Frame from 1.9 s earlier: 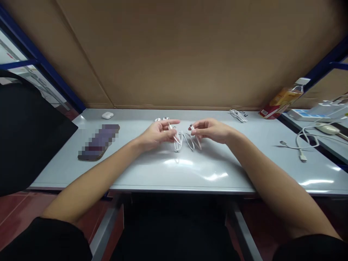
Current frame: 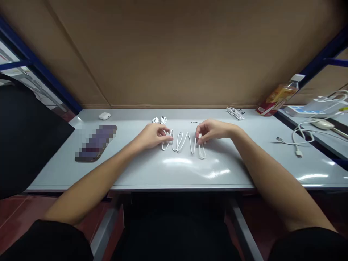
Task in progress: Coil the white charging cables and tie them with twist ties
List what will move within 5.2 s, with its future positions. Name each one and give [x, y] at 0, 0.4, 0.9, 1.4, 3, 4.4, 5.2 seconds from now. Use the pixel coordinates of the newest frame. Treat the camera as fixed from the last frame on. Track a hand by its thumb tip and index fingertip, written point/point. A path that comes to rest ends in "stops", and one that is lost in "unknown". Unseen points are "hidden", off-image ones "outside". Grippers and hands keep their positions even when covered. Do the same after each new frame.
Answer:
white charging cable: [184, 142] [176, 140] [177, 134] [175, 138] [174, 128] [176, 135] [173, 130]
black twist tie: [195, 123] [195, 123] [195, 123] [195, 123] [174, 134] [177, 135] [173, 133]
left hand: [174, 138]/[168, 135] [182, 146]/[178, 144] [178, 142]/[173, 144] [177, 145]/[176, 136] [176, 128]/[169, 137] [178, 131]/[171, 146] [174, 128]/[167, 139]
right hand: [199, 144]/[199, 140] [178, 139]/[183, 138] [176, 140]/[170, 127] [176, 134]/[181, 142] [172, 133]/[177, 138] [178, 136]/[180, 140] [175, 134]/[176, 133]

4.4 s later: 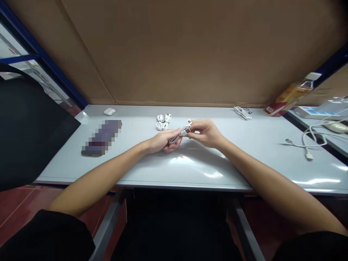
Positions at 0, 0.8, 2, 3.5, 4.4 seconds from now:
white charging cable: [182, 133] [178, 128] [181, 124] [185, 123] [181, 123]
black twist tie: [183, 133] [180, 130] [181, 126] stops
left hand: [183, 128]/[176, 143] [179, 125]/[172, 137] [185, 124]/[184, 131] [187, 126]/[189, 123] [185, 126]/[185, 125]
right hand: [183, 134]/[185, 138] [181, 131]/[181, 131] [185, 128]/[184, 132] stops

